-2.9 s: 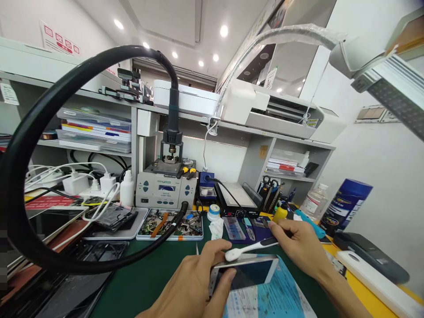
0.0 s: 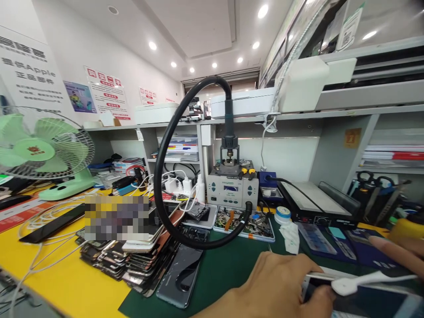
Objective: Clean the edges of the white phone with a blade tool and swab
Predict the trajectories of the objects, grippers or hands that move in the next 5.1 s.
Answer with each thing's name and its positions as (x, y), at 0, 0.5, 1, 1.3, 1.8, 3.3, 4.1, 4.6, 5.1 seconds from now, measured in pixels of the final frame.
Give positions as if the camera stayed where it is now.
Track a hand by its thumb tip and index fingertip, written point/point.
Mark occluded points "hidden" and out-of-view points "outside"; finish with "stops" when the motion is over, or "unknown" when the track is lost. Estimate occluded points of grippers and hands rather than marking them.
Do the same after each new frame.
white smartphone: (354, 300) (350, 298) (345, 297) (308, 255) (249, 245) (252, 246) (259, 261) (268, 274) (268, 276)
white cleaning brush: hidden (385, 273) (422, 255) outside (404, 252) (394, 280) stops
stained white wiping cloth: (290, 237) (290, 237) (290, 237) (290, 237) (290, 237) (290, 237) (282, 224) (288, 270) (286, 271)
left hand: (329, 295)/(324, 282) (329, 286)/(329, 294) (333, 285)/(327, 295) (296, 241)/(283, 237) (252, 209)/(258, 217) (252, 205)/(270, 229) (262, 206)/(271, 232) (270, 214)/(273, 234) (276, 222)/(277, 240)

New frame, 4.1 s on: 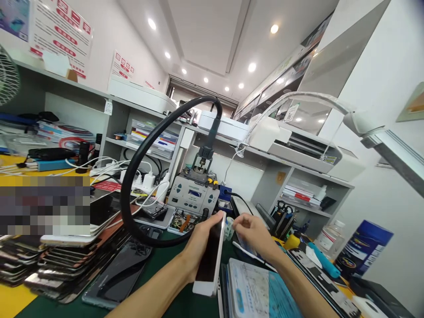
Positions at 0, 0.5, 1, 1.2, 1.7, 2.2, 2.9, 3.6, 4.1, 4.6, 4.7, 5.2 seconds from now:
white smartphone: (211, 254) (216, 264) (216, 266) (216, 262) (218, 262) (216, 268) (214, 266) (213, 263) (214, 263) (215, 264) (216, 264) (218, 265)
stained white wiping cloth: (229, 230) (229, 263) (227, 263) (226, 267) (224, 267) (227, 267) (216, 269) (218, 271) (217, 270) (217, 271) (222, 271) (227, 266)
left hand: (223, 210)/(224, 231) (228, 216)/(225, 234) (230, 223)/(227, 238) (231, 221)/(230, 245) (232, 225)/(230, 258) (230, 223)/(234, 258) (230, 223)/(236, 256) (233, 226)/(238, 250) (233, 227)/(239, 245) (234, 228)/(237, 250) (235, 228)/(236, 252) (235, 227)/(236, 258)
right hand: (230, 224)/(234, 229) (227, 246)/(232, 251) (231, 241)/(234, 248) (232, 234)/(233, 250) (236, 228)/(227, 258) (235, 227)/(231, 256) (226, 236)/(228, 268) (227, 234)/(236, 266) (227, 239)/(238, 268) (227, 239)/(234, 271) (230, 231)/(233, 261) (237, 226)/(234, 259)

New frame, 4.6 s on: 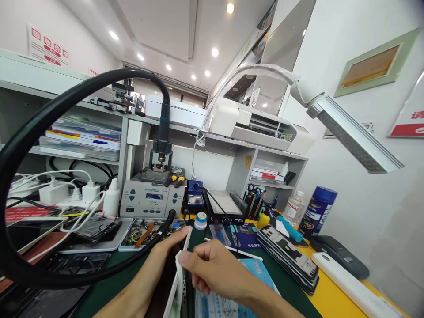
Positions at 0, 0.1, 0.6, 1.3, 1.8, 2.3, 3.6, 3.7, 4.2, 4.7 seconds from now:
stained white wiping cloth: (178, 285) (185, 282) (190, 275) (183, 284) (188, 275) (185, 282) (181, 294) (184, 286) (189, 282) (192, 273)
left hand: (194, 229)/(198, 255) (196, 229)/(196, 258) (195, 228)/(195, 266) (193, 227)/(197, 275) (188, 223)/(201, 271) (187, 225)/(198, 283) (187, 226)/(196, 282) (187, 226)/(199, 277) (189, 225)/(204, 264) (191, 227)/(198, 269)
right hand: (179, 249)/(195, 281) (185, 237)/(195, 269) (191, 230)/(194, 267) (186, 239)/(192, 272) (187, 233)/(195, 264) (183, 244)/(192, 274) (178, 253)/(188, 284) (178, 252)/(189, 282) (189, 235)/(195, 268) (189, 232)/(194, 265)

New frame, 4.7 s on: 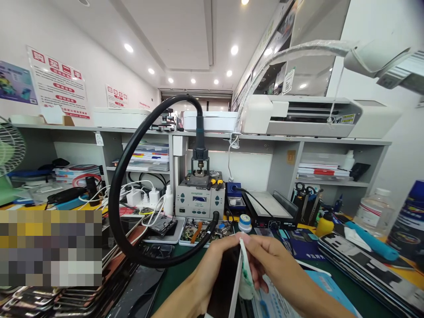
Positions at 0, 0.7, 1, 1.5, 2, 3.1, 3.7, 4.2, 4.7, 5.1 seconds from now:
white smartphone: (227, 283) (218, 264) (215, 261) (216, 261) (221, 261) (275, 265) (283, 279) (280, 275) (275, 268) (277, 267)
stained white wiping cloth: (246, 274) (239, 281) (239, 281) (244, 254) (251, 235) (247, 235) stops
left hand: (238, 228)/(252, 271) (230, 220)/(232, 241) (225, 217)/(227, 239) (227, 219)/(226, 239) (222, 228)/(225, 232) (262, 266)/(262, 274) (263, 287)/(266, 282) (263, 282)/(260, 272) (257, 271)/(258, 255) (259, 276)/(262, 253)
right hand: (238, 233)/(247, 266) (255, 217)/(260, 241) (246, 245)/(255, 254) (256, 240)/(258, 247) (253, 226)/(257, 246) (295, 268)/(295, 271) (302, 291)/(292, 285) (293, 283)/(284, 281) (290, 275)/(277, 265) (296, 275)/(280, 260)

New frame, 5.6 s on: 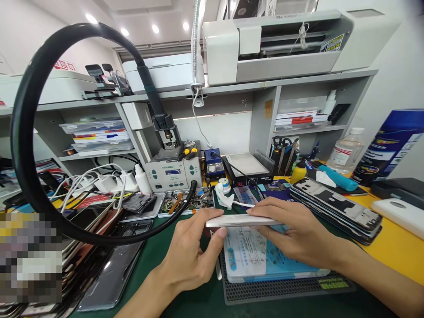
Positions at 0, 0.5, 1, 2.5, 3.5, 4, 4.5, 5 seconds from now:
left hand: (221, 229)/(226, 212) (223, 226)/(226, 223) (214, 223)/(215, 209) (217, 216)/(222, 215) (224, 220)/(221, 217) (227, 223)/(223, 219) (230, 222)/(224, 218) (231, 222)/(224, 211)
right hand: (259, 224)/(248, 217) (256, 227)/(249, 220) (255, 227)/(247, 226) (255, 223)/(246, 221) stops

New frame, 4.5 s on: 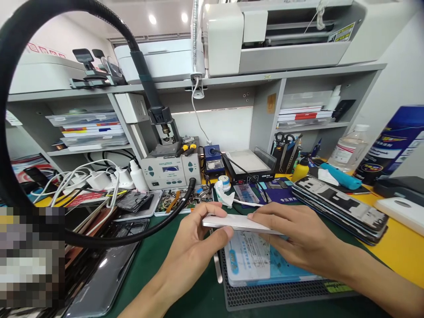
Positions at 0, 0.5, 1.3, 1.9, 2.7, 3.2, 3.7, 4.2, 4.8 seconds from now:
white smartphone: (241, 224) (240, 225) (248, 224) (250, 223) (248, 224) (248, 225) (246, 232) (248, 232) (243, 217)
left hand: (232, 224)/(226, 219) (233, 224)/(225, 211) (228, 219)/(228, 206) (222, 225)/(229, 216) (223, 228)/(229, 222) (225, 230)/(228, 221) (228, 234)/(232, 225) (228, 235)/(231, 225) (222, 211)/(212, 198)
right hand: (263, 227)/(248, 219) (264, 228)/(248, 220) (255, 222)/(257, 227) (256, 220)/(255, 219) (256, 222)/(255, 222) (259, 223)/(249, 207) (264, 227)/(246, 226) (265, 227)/(246, 227) (272, 205)/(254, 193)

